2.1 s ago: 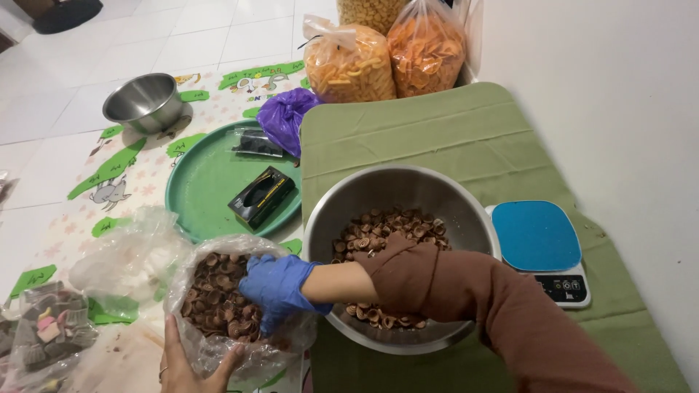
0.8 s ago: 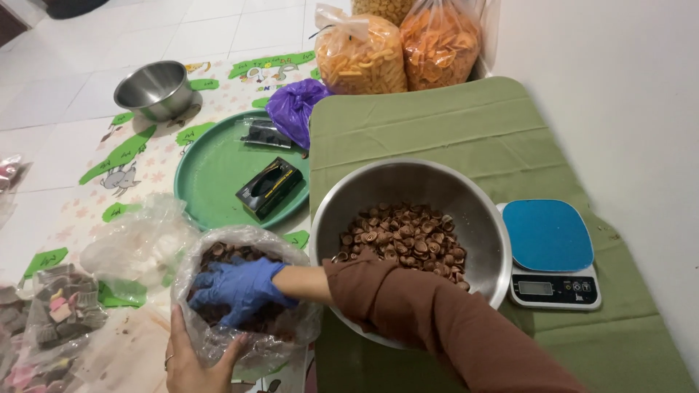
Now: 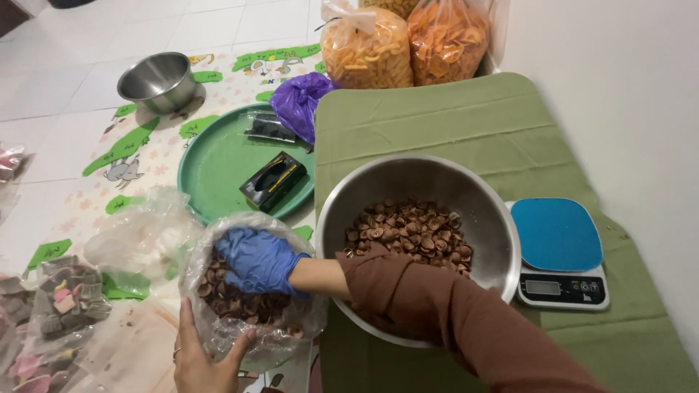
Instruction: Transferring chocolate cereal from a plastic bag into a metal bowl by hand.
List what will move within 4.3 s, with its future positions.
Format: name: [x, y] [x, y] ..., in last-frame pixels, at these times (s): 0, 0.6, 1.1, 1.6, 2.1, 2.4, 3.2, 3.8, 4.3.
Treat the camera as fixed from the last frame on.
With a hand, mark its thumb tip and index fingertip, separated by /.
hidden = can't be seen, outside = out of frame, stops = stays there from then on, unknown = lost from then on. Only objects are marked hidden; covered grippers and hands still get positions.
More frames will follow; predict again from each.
handful of chocolate cereal: hidden hidden hidden hidden hidden [222, 280] [223, 264] [327, 219] [371, 242]
left hand: [252, 329]/[179, 298] [252, 329]/[179, 300] [251, 329]/[178, 298] [252, 328]/[180, 298] [251, 326]/[182, 295] [246, 318]/[180, 294] [244, 314]/[181, 295] [244, 314]/[179, 297] [245, 307]/[172, 295]
right hand: [219, 272]/[214, 239] [229, 305]/[220, 286] [242, 325]/[214, 290] [257, 323]/[218, 287] [254, 313]/[228, 293] [241, 307]/[228, 288] [221, 282]/[208, 270] [326, 244]/[308, 229] [373, 259]/[354, 237]

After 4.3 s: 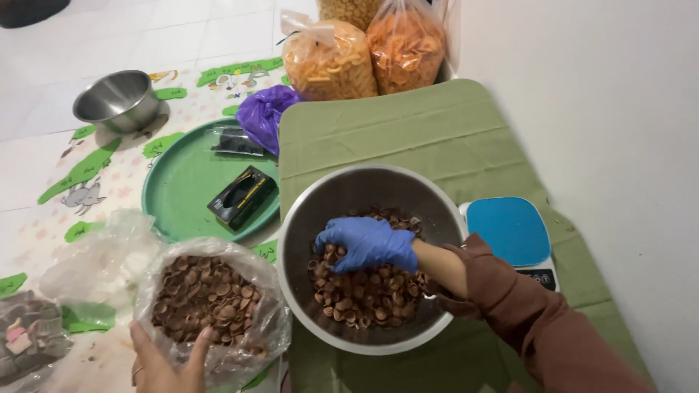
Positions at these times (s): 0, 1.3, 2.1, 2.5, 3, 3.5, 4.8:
handful of chocolate cereal: hidden hidden hidden hidden hidden [223, 304] [341, 222]
left hand: [208, 329]/[129, 324] [211, 326]/[136, 319] [211, 315]/[149, 307] [216, 317]/[152, 305] [193, 337]/[131, 313] [198, 347]/[130, 321] [194, 350]/[132, 332]
right hand: [336, 269]/[317, 249] [339, 259]/[352, 260] [328, 238]/[326, 234] [329, 235]/[325, 231] [244, 281]/[240, 278] [232, 320]/[208, 301] [339, 240]/[328, 229]

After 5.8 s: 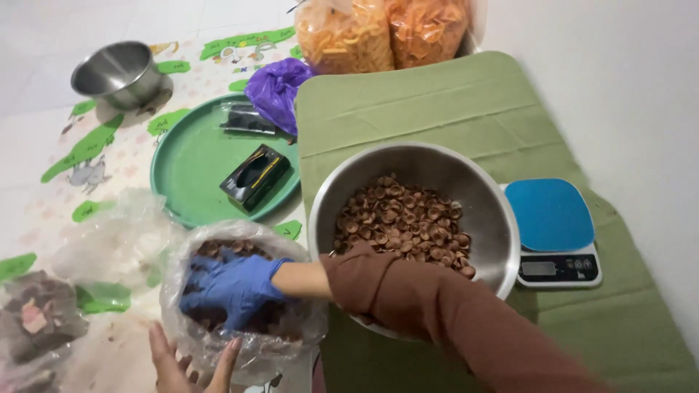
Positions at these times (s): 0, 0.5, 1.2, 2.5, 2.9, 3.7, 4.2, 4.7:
handful of chocolate cereal: hidden hidden [226, 280] [406, 241] hidden hidden hidden hidden
left hand: [234, 345]/[150, 327] [242, 337]/[159, 315] [244, 326]/[156, 309] [238, 328]/[163, 316] [232, 338]/[159, 329] [226, 340]/[145, 330] [228, 336]/[145, 327] [235, 337]/[152, 328]
right hand: [219, 341]/[182, 308] [244, 331]/[215, 312] [220, 307]/[206, 296] [414, 256]/[398, 248] [431, 254]/[429, 259] [251, 320]/[211, 292] [253, 331]/[207, 300] [254, 326]/[215, 306]

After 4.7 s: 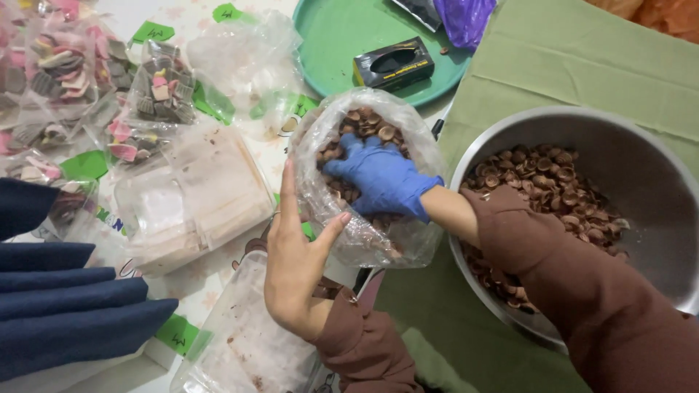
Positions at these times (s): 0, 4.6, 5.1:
right hand: [347, 211]/[323, 171] [549, 214]/[528, 179] [540, 213]/[543, 158]

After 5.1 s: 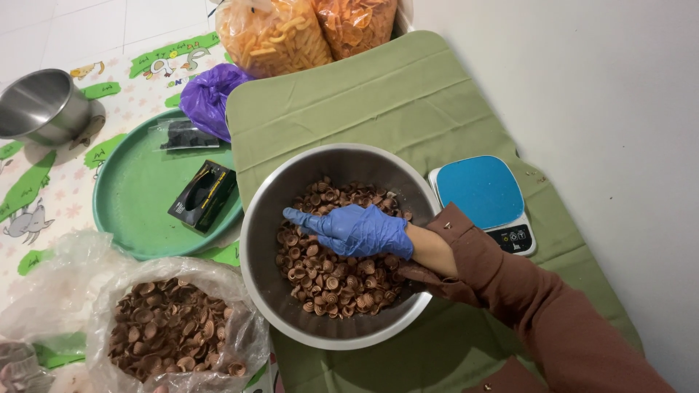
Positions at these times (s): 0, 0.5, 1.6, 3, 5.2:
handful of chocolate cereal: hidden hidden hidden [164, 333] [307, 227]
right hand: [320, 241]/[287, 209] [228, 293]/[188, 285] [185, 362]/[137, 343] [181, 330]/[165, 326] [295, 237]/[290, 219]

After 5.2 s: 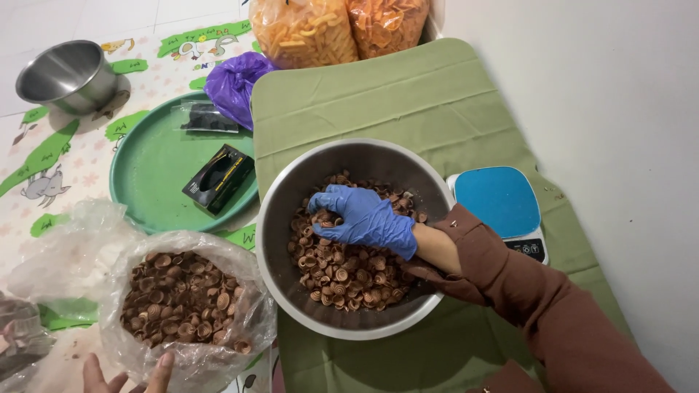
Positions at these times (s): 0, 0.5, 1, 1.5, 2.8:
right hand: [313, 227]/[310, 209] [313, 227]/[309, 209] [319, 230]/[316, 220] [246, 287]/[235, 277] [195, 323]/[148, 279]

